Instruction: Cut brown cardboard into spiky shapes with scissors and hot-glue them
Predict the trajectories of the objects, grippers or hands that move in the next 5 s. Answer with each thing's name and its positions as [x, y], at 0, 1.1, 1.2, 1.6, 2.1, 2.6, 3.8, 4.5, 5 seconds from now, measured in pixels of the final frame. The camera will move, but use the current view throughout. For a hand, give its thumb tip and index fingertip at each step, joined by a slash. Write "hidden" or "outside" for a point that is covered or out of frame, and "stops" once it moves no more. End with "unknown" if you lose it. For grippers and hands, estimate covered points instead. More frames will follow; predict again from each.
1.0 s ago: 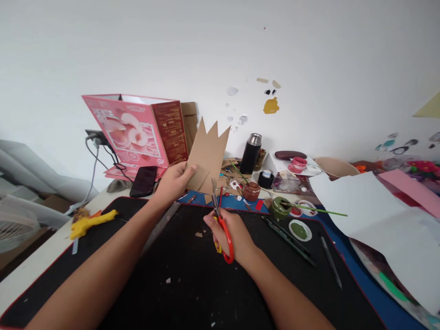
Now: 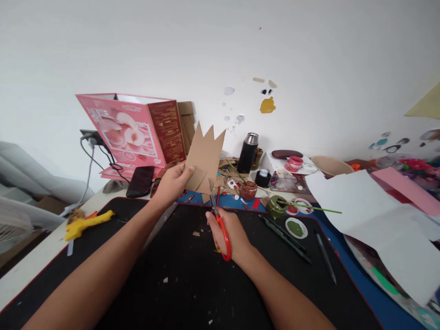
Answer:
right hand: [205, 212]/[207, 223] [196, 219]/[204, 224] [194, 222]/[203, 222] [193, 229]/[202, 217] [195, 221]/[202, 216] [199, 216]/[202, 217] [206, 211]/[210, 225] [198, 216]/[205, 222] [198, 215]/[203, 219]

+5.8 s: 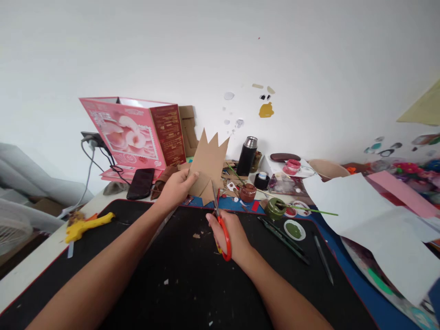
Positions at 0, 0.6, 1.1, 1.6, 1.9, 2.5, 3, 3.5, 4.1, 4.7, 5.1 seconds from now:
right hand: [207, 214]/[212, 226] [204, 217]/[209, 225] [194, 230]/[204, 218] [200, 217]/[206, 222] [203, 214]/[209, 222] [207, 211]/[210, 224] [208, 213]/[209, 224] [209, 213]/[211, 226] [199, 221]/[205, 223] [193, 230]/[204, 217] [194, 228]/[204, 215]

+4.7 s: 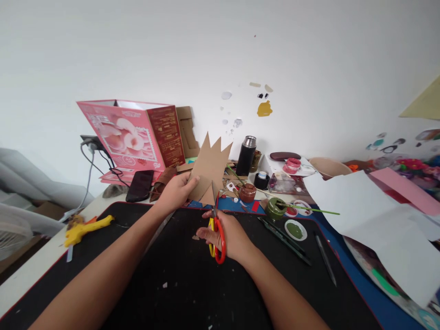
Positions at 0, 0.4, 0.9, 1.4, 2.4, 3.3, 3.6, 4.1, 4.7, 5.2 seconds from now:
spiky brown cardboard piece: [210, 170] [212, 171] [213, 173] [214, 174] [212, 172] [177, 150] [201, 166] [225, 174] [228, 174] [235, 171]
red and yellow scissors: [215, 220] [216, 219] [218, 219] [218, 217] [216, 217] [212, 220] [226, 210] [239, 205] [243, 204] [247, 205]
left hand: [206, 179]/[197, 186] [207, 181]/[199, 188] [210, 182]/[200, 189] [211, 183]/[202, 190] [209, 180]/[202, 188] [175, 160]/[173, 169] [194, 170]/[188, 179] [208, 197]/[211, 194] [218, 210]/[214, 212] [211, 204]/[207, 203]
right hand: [192, 231]/[203, 218] [192, 230]/[203, 216] [200, 217]/[205, 222] [205, 213]/[209, 226] [204, 214]/[207, 222] [200, 220]/[201, 223] [213, 202]/[212, 210] [227, 193]/[227, 204] [231, 192]/[229, 202] [237, 191]/[233, 202]

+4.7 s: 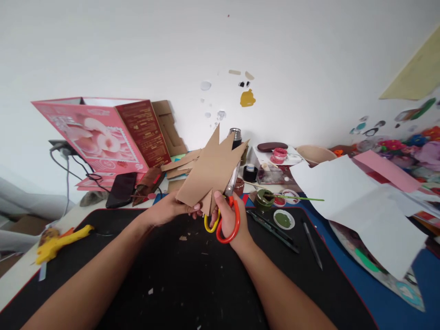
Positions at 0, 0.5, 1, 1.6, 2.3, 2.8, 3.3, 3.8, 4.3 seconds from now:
spiky brown cardboard piece: [211, 171] [217, 166] [214, 169] [194, 178] [153, 156] [158, 159] stops
red and yellow scissors: [228, 201] [232, 201] [228, 201] [213, 211] [201, 219] [198, 223] [199, 225] stops
left hand: [202, 209]/[200, 211] [196, 203]/[193, 203] [187, 189]/[180, 193] [186, 182]/[189, 189] [149, 155]/[145, 166] [150, 154]/[154, 162] [151, 155]/[160, 161] stops
right hand: [214, 189]/[214, 199] [219, 188]/[218, 199] [217, 188]/[216, 201] [197, 203]/[202, 213] [185, 218]/[188, 221] [184, 231]/[182, 221] [186, 238]/[183, 220] [180, 238]/[180, 223] [178, 233]/[181, 225]

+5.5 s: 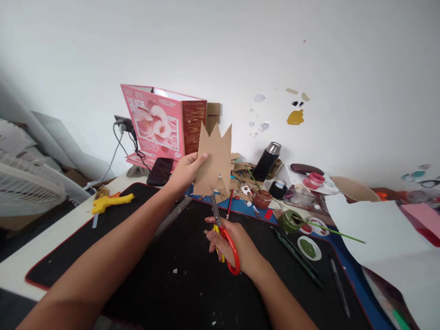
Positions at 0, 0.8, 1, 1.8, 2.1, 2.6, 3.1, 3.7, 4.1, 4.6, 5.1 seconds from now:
left hand: [212, 153]/[210, 163] [214, 154]/[210, 164] [214, 154]/[209, 164] [214, 155]/[209, 165] [215, 155]/[210, 165] [215, 155]/[208, 166] [217, 157]/[209, 166] [218, 158]/[212, 167] stops
right hand: [205, 230]/[203, 221] [205, 227]/[204, 222] [206, 225]/[204, 222] [208, 223]/[209, 231] [208, 223]/[209, 231] [205, 226]/[206, 227] [202, 239]/[205, 217] [207, 223]/[209, 227] [210, 222]/[214, 234] stops

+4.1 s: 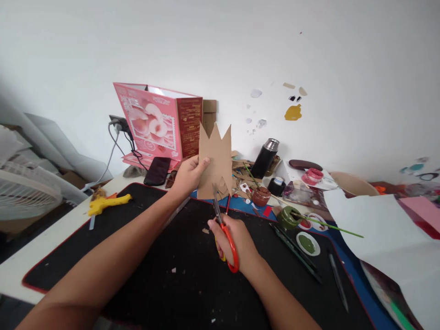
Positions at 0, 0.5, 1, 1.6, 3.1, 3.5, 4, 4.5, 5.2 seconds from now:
right hand: [208, 221]/[212, 232] [208, 222]/[213, 234] [210, 222]/[212, 233] [201, 230]/[206, 225] [210, 221]/[216, 234] [207, 224]/[209, 230] [197, 234]/[203, 219] [207, 219]/[207, 225] [209, 220]/[216, 232]

